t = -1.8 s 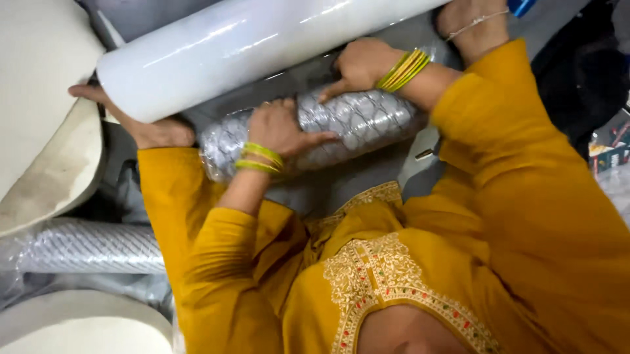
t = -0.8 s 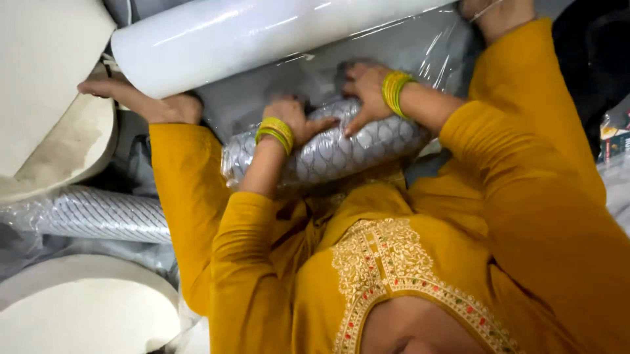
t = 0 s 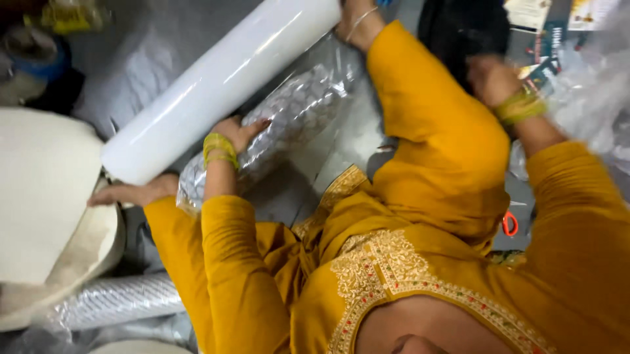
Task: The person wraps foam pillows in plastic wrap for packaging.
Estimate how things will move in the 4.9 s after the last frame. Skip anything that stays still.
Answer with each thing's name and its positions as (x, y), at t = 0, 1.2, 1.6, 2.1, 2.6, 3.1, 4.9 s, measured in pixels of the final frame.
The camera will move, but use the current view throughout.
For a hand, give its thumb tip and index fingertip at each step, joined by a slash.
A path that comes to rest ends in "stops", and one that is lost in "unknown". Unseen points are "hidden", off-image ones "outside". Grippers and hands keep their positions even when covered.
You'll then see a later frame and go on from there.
rolled grey patterned pillow: (271, 130) (246, 152) (253, 131) (238, 131) (248, 131) (250, 131) (252, 139)
orange-handled scissors: (510, 218) (510, 218) (510, 218) (487, 188) (465, 159) (444, 131) hidden
left hand: (264, 122)/(238, 118) (241, 138)/(217, 137) (232, 125)/(211, 121) (219, 122)/(201, 121) (237, 118)/(210, 114) (245, 114)/(218, 107) (241, 146)/(215, 127)
right hand: (370, 30)/(377, 25) (395, 90)/(390, 76) (452, 168)/(462, 149) (453, 197)/(456, 184) (449, 167)/(458, 163) (446, 129)/(456, 119) unknown

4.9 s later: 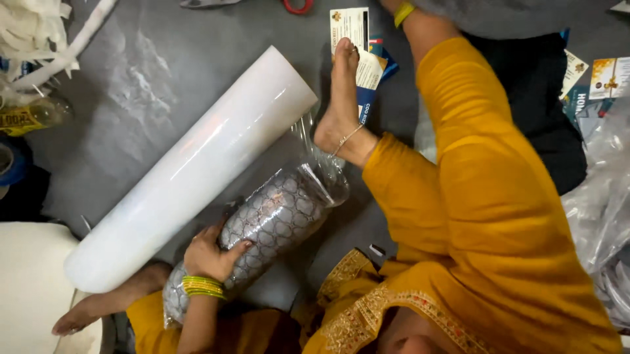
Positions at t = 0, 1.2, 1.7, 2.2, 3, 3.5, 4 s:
rolled grey patterned pillow: (261, 228) (248, 219) (255, 208) (260, 199) (265, 194) (255, 212) (257, 224)
orange-handled scissors: hidden (517, 178) (517, 178) (517, 178) (447, 111) (398, 65) (209, 202)
left hand: (249, 241)/(224, 218) (234, 220)/(212, 209) unknown

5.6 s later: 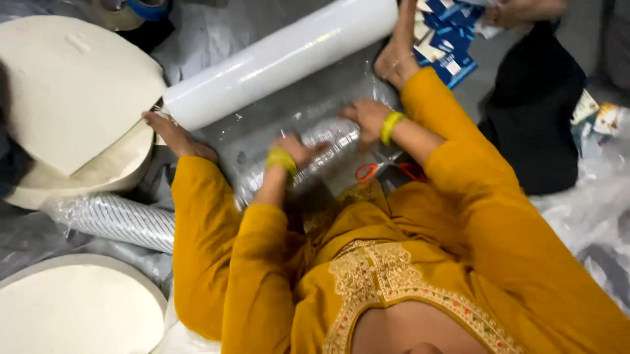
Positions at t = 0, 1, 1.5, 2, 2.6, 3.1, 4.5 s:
rolled grey patterned pillow: (303, 157) (321, 109) hidden hidden hidden hidden hidden
roll of plastic stretch wrap: (282, 59) (282, 59) (282, 59) (282, 59) (282, 59) (282, 59) (249, 63)
orange-handled scissors: (386, 168) (386, 168) (386, 168) (386, 168) (379, 166) (409, 152) hidden
left hand: (326, 143)/(291, 140) (237, 87)/(205, 74) (221, 68)/(175, 13) (249, 187)/(236, 165) (327, 206)/(318, 189) (307, 209)/(307, 208) (207, 158)/(183, 142)
right hand: (360, 152)/(339, 115) (382, 114)/(393, 96) unknown

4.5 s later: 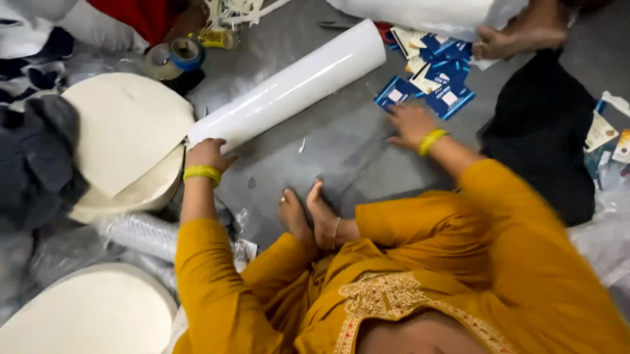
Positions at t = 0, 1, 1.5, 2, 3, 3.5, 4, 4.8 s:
roll of plastic stretch wrap: (287, 88) (338, 70) (338, 83) stops
left hand: (239, 157)/(226, 142) (260, 133)/(262, 137) (263, 155)/(267, 159) (326, 212)/(306, 185) (308, 263)/(310, 232) (307, 221)/(297, 196) (302, 221)/(300, 202) (303, 226)/(296, 197)
right hand: (394, 141)/(396, 120) (415, 86)/(420, 79) (360, 167)/(360, 165) (324, 217)/(327, 177) (327, 234)/(328, 214) (317, 253)/(320, 227) (302, 228)/(297, 199) (305, 226)/(302, 192)

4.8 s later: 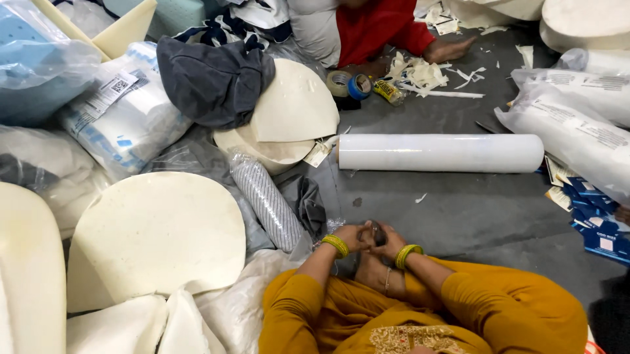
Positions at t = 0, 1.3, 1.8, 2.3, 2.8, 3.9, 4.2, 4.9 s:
right hand: (368, 250)/(374, 220) (371, 244)/(377, 220) (370, 244)/(376, 220) (370, 243)/(376, 218) (376, 230)/(377, 218) (376, 237)/(378, 216) stops

